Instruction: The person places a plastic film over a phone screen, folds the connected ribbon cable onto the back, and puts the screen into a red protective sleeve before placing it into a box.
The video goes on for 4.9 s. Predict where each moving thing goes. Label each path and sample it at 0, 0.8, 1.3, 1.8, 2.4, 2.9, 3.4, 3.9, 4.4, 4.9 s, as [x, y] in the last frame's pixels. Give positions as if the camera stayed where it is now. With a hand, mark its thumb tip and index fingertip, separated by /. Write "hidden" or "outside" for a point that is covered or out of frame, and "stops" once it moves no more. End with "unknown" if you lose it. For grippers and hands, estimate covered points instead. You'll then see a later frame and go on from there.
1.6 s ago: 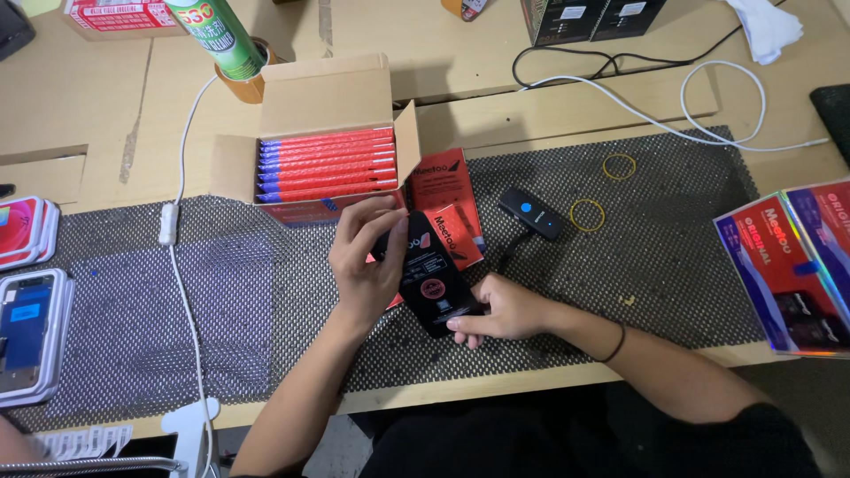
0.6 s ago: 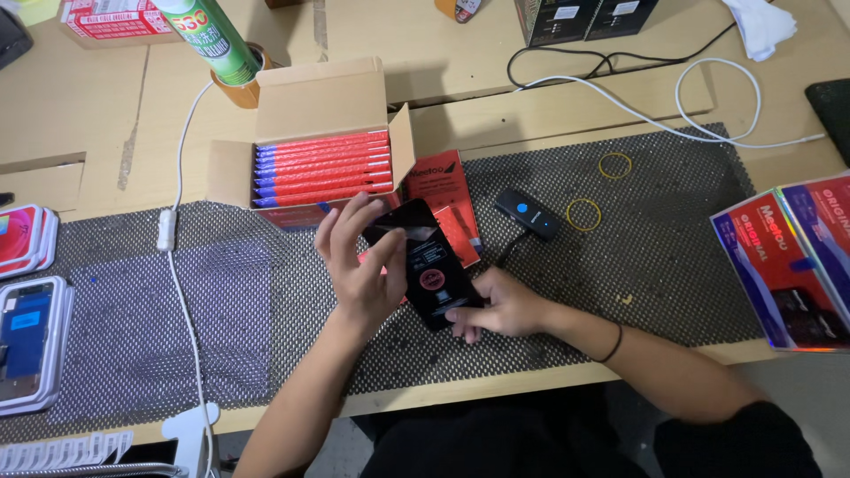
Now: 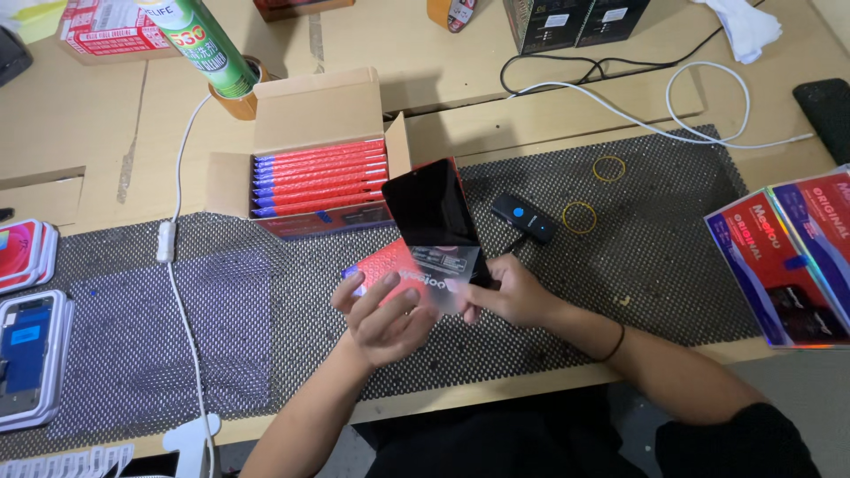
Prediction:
phone screen with ribbon cable: [437, 231] [452, 215] [457, 209] [454, 203] [454, 202] [451, 204] [447, 206] [459, 201] [474, 195] [461, 202]
clear printed plastic film: [442, 275] [421, 295] [429, 299] [456, 306] [479, 304] [511, 290] [528, 294] [531, 303] [531, 333] [467, 286]
left hand: [431, 301]/[431, 318] [396, 324]/[383, 323] [396, 340]/[396, 341] [455, 375]/[473, 360] [515, 366]/[521, 361] [591, 347]/[599, 308] [617, 324]/[637, 280] [615, 379]/[637, 344] [596, 384]/[602, 383] [529, 281]/[521, 284]
right hand: [453, 295]/[459, 310] [453, 286]/[471, 295] [462, 297]/[470, 306] [460, 284]/[454, 285] [470, 300]/[462, 287] [477, 267]/[471, 276] [499, 255]/[488, 266] [490, 253]/[469, 270] [471, 281]/[461, 278] [476, 282]/[478, 291]

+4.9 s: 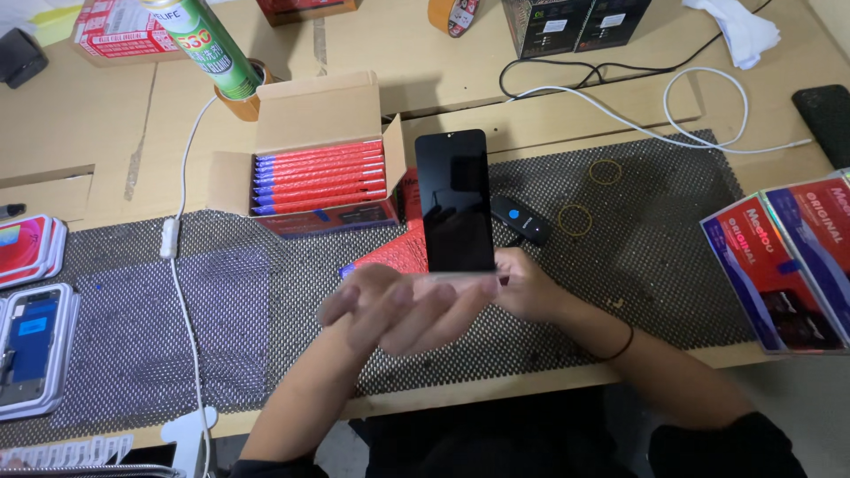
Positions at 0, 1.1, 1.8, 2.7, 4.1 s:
phone screen with ribbon cable: [456, 203] [463, 199] [427, 247] [430, 193] [429, 191]
clear printed plastic film: [452, 281] [463, 199] [426, 247] hidden hidden
left hand: [512, 278]/[503, 280] [443, 287]/[467, 264] [381, 242]/[403, 197] [459, 254]/[463, 233] [431, 246]/[437, 204]
right hand: [469, 281]/[472, 291] [462, 279]/[462, 289] [447, 320]/[449, 330] [472, 258]/[467, 222] [475, 251]/[461, 254]

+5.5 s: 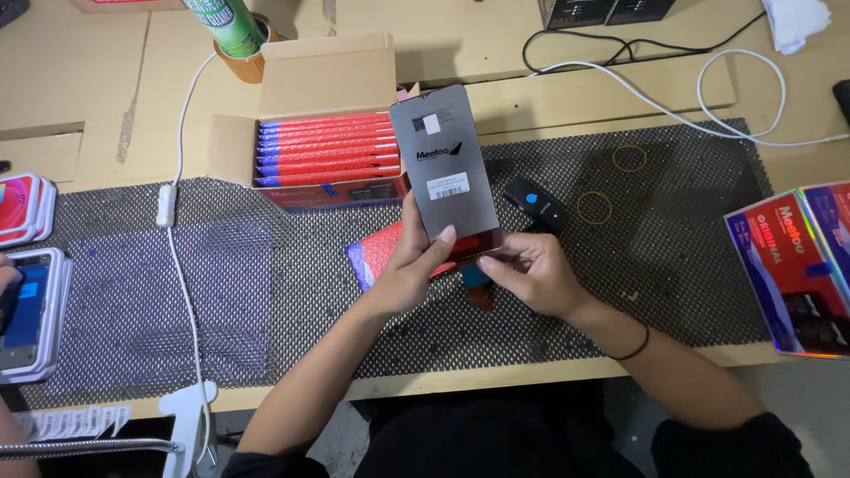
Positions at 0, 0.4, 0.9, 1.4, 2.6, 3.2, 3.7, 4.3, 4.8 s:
phone screen with ribbon cable: [446, 173] [447, 174] [434, 162] [373, 125] [370, 126] [379, 130] [405, 145] [432, 160] [439, 162]
left hand: [449, 228]/[433, 170] [454, 227]/[434, 170] [447, 223]/[424, 162] [391, 195]/[363, 149] [391, 190]/[370, 153] [395, 194]/[378, 157] [410, 200]/[405, 168] [428, 214]/[425, 183] [434, 214]/[432, 181]
right hand: [477, 263]/[467, 248] [479, 256]/[468, 253] [457, 283]/[459, 241] [457, 294]/[467, 254] [457, 315]/[447, 288] [458, 319]/[446, 291] [509, 242]/[517, 230] [506, 219]/[507, 201] [522, 224]/[534, 209]

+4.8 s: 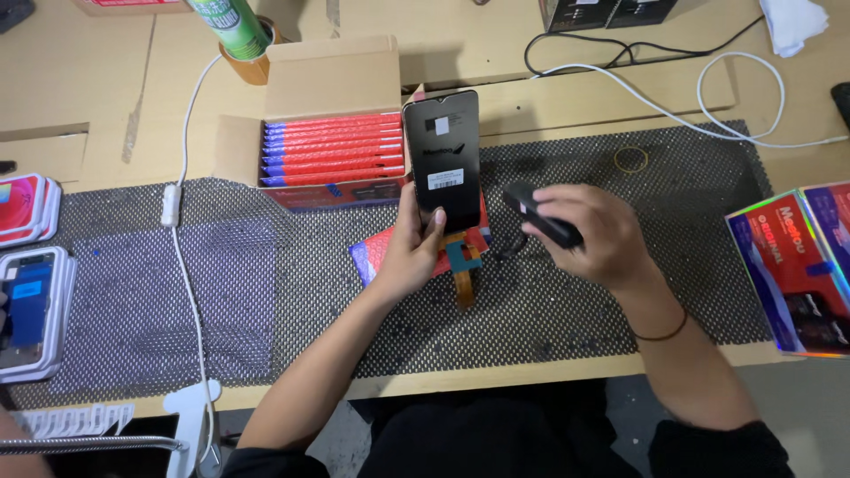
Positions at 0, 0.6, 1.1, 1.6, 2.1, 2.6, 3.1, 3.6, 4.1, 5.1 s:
phone screen with ribbon cable: [444, 162] [439, 160] [435, 159] [455, 171] [499, 213] [555, 167] [546, 154] [542, 162] stops
red protective sleeve: [388, 252] [388, 252] [388, 252] [388, 252] [388, 252] [443, 221] [444, 224] [431, 223] [431, 225] [423, 225]
black barcode scanner: [543, 216] [542, 272] [536, 277] [542, 198] [556, 208] stops
left hand: [439, 213]/[437, 181] [438, 211]/[437, 179] [434, 206]/[432, 173] [443, 213]/[451, 178] [466, 238]/[483, 207] [450, 224]/[451, 194] [471, 262]/[450, 182] [464, 254]/[448, 169] [465, 256]/[448, 174] [468, 242]/[492, 225]
right hand: [526, 222]/[539, 208] [527, 284]/[536, 279] [530, 293]/[530, 285] [548, 211]/[559, 214] [567, 189]/[556, 147] [613, 151]/[620, 123] [602, 164]/[620, 142] [599, 167]/[618, 139] stops

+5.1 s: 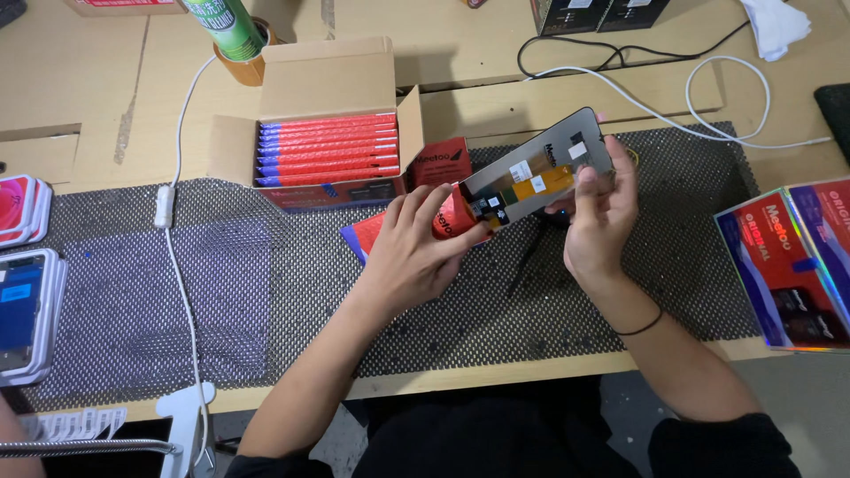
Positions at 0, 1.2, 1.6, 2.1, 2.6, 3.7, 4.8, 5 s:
phone screen with ribbon cable: [537, 169] [507, 186] hidden hidden hidden hidden hidden hidden
red protective sleeve: [418, 226] [420, 227] [429, 228] [421, 224] [336, 114] [324, 159] stops
left hand: [463, 243]/[486, 225] [461, 242]/[467, 201] [468, 242]/[452, 195] [399, 230]/[406, 210] [306, 116]/[312, 105] [422, 178]/[422, 165] [536, 87]/[534, 104] [533, 83]/[526, 100]
right hand: [593, 173]/[613, 144] [556, 197]/[575, 165] [472, 254]/[476, 212] [496, 246]/[501, 211] [508, 234]/[503, 233] [499, 225]/[490, 225] [521, 59]/[534, 59] [524, 67]/[527, 74]

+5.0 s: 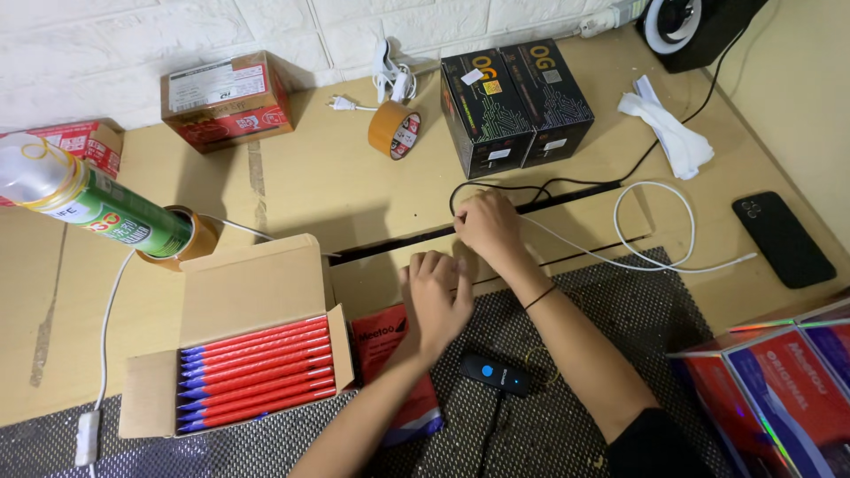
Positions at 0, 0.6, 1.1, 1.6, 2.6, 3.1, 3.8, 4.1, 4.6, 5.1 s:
black cable: [511, 187] [522, 177] [547, 153] [548, 182] [515, 212] [520, 239] [530, 223] [511, 235] stops
white charging cable: [637, 255] [616, 255] [526, 169] [618, 207] [625, 267] [607, 224] [615, 286] [632, 325] [633, 304] [643, 332]
black speaker: [696, 29] [694, 35] [698, 33] [641, 35] [647, 50] [647, 50] [647, 50] [647, 50] [647, 50] [645, 42]
white cloth: [669, 130] [602, 128] [620, 145] stops
long wooden desk flap: [505, 248] [505, 248] [505, 248] [505, 248] [504, 268] [501, 269] [502, 266] [505, 268] [495, 270] [492, 277]
left hand: [462, 267]/[459, 279] [515, 239]/[510, 211] [518, 170]/[528, 185] [527, 170]/[541, 180] [488, 209]/[507, 209] [582, 255]/[560, 202] [551, 227]/[554, 193] [527, 225]/[528, 208] [521, 245]/[522, 234] [521, 255]/[520, 242]
right hand: [456, 219]/[461, 223] [549, 148]/[533, 149] [599, 169]/[575, 148] [551, 197]/[564, 170] [545, 214]/[543, 226] [604, 180]/[576, 195] [594, 230]/[565, 233] [549, 242]/[537, 245] [609, 99]/[599, 102] [606, 116]/[604, 119]

